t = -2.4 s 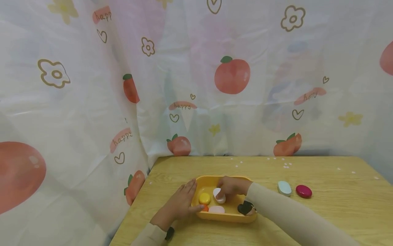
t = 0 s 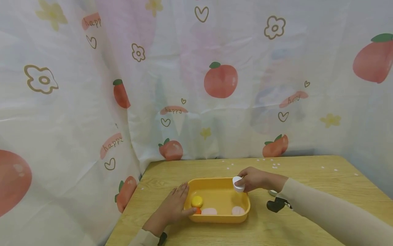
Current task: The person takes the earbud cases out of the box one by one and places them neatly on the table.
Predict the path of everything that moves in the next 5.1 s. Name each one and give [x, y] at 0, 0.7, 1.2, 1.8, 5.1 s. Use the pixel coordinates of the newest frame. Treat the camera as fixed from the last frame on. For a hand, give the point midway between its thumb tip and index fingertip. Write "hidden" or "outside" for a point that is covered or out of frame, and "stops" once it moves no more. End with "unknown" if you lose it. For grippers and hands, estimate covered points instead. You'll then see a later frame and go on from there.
white oval earbud case: [238, 183] [255, 181] [267, 180] [280, 176] [307, 187]
right hand: [242, 184] [258, 182] [269, 180] [283, 176] [311, 184]

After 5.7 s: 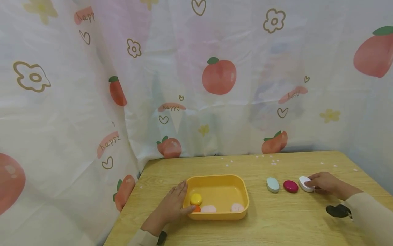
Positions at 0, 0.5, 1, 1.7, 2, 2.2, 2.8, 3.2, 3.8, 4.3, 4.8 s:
right hand: [312, 181] [313, 181] [316, 174] [288, 166] [279, 164] [272, 164] [255, 169] [242, 173] [227, 184] [226, 193] [228, 198]

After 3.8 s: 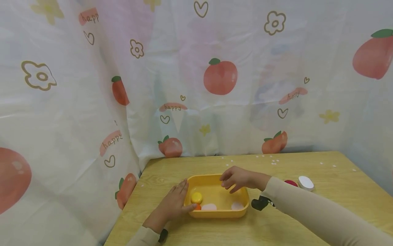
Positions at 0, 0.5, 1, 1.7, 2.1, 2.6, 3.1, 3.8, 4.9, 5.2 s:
pale pink oval earbud case: [237, 206] [237, 206] [237, 206] [234, 206] [227, 207] [224, 206] [223, 206] [227, 201] [238, 188] [243, 188]
right hand: [227, 182] [226, 192] [228, 197] [230, 204] [230, 206] [230, 207] [228, 206] [231, 199] [242, 188] [246, 186]

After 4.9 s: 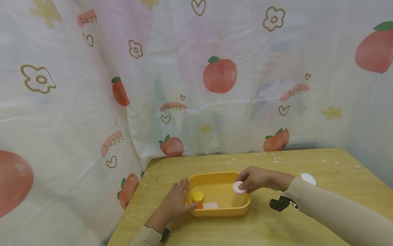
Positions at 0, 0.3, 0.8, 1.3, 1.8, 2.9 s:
pale pink oval earbud case: [239, 187] [244, 187] [252, 182] [262, 180] [274, 175] [293, 176]
right hand: [243, 187] [247, 185] [255, 180] [266, 178] [277, 172] [298, 173]

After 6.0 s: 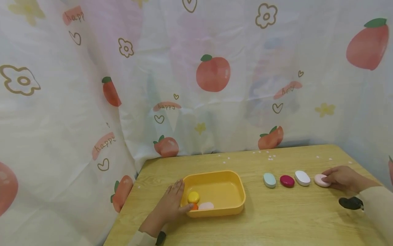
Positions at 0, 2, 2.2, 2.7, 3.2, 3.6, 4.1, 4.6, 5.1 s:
right hand: [328, 177] [310, 163] [297, 161] [269, 159] [251, 167] [238, 173] [225, 179] [220, 186] [215, 191]

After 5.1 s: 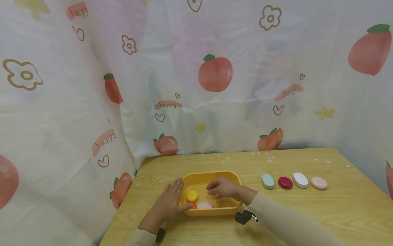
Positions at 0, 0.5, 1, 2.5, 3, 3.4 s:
pale pink rounded earbud case: [204, 206] [204, 206] [204, 206] [212, 201] [212, 197] [218, 189]
right hand: [214, 191] [211, 197] [208, 202] [215, 201] [216, 194] [221, 187]

